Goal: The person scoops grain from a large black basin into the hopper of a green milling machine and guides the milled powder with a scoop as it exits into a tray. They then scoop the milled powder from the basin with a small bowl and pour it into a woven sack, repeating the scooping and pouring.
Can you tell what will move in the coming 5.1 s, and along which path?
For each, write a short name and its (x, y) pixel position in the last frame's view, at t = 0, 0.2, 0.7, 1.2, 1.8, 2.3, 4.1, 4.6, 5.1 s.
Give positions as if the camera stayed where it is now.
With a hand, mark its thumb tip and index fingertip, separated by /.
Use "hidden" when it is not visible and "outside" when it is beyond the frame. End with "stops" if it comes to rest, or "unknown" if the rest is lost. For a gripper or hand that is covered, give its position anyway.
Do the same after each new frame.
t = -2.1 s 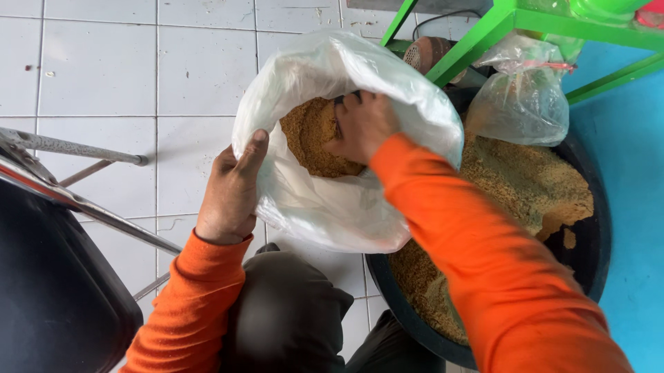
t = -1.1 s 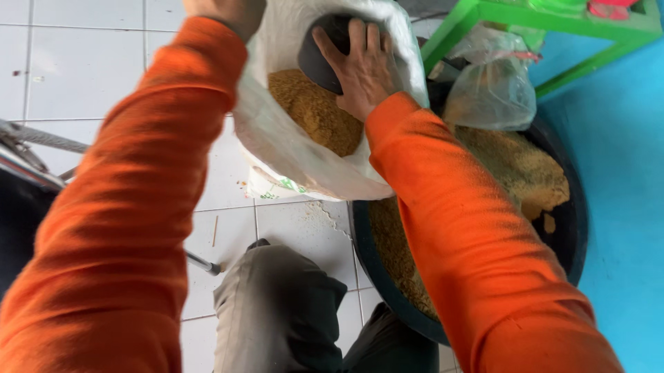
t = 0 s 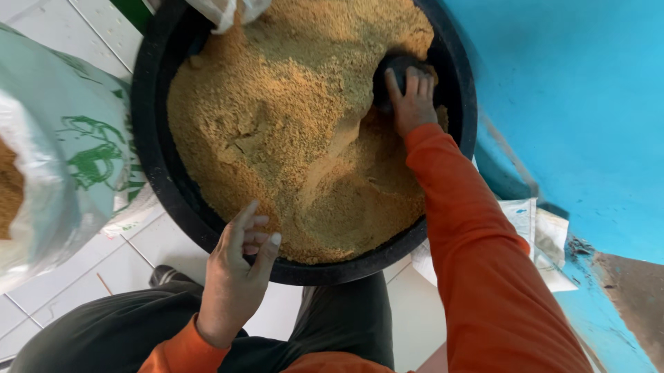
small maroon bowl with dark outside: (398, 81) (383, 118) (388, 139) (399, 171) (393, 163) (411, 148) hidden hidden (288, 56)
white woven sack with green print: (57, 161) (57, 161) (57, 161) (57, 161) (57, 161) (57, 161) hidden (33, 123) (91, 149)
left hand: (276, 241)/(254, 203) (279, 246)/(256, 206) (282, 259)/(251, 213) (303, 251)/(278, 205) (321, 226)/(298, 184) (149, 202)/(84, 185) unknown
right hand: (401, 104)/(385, 70) (384, 138)/(383, 95) (382, 148)/(394, 110) (399, 163)/(402, 138) (421, 172)/(414, 152) (443, 161)/(429, 137) unknown

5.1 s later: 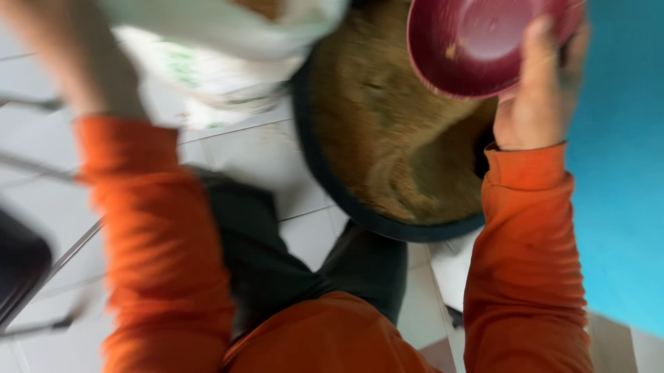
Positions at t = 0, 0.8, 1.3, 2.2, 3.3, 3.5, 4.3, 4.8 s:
small maroon bowl with dark outside: (488, 36) (446, 142) (437, 155) (435, 174) (492, 148) (501, 132) outside outside
right hand: (534, 45)/(556, 11) (450, 150)/(453, 120) (428, 162)/(443, 133) (439, 176)/(434, 158) (522, 153)/(508, 138) (537, 133)/(521, 113) outside outside

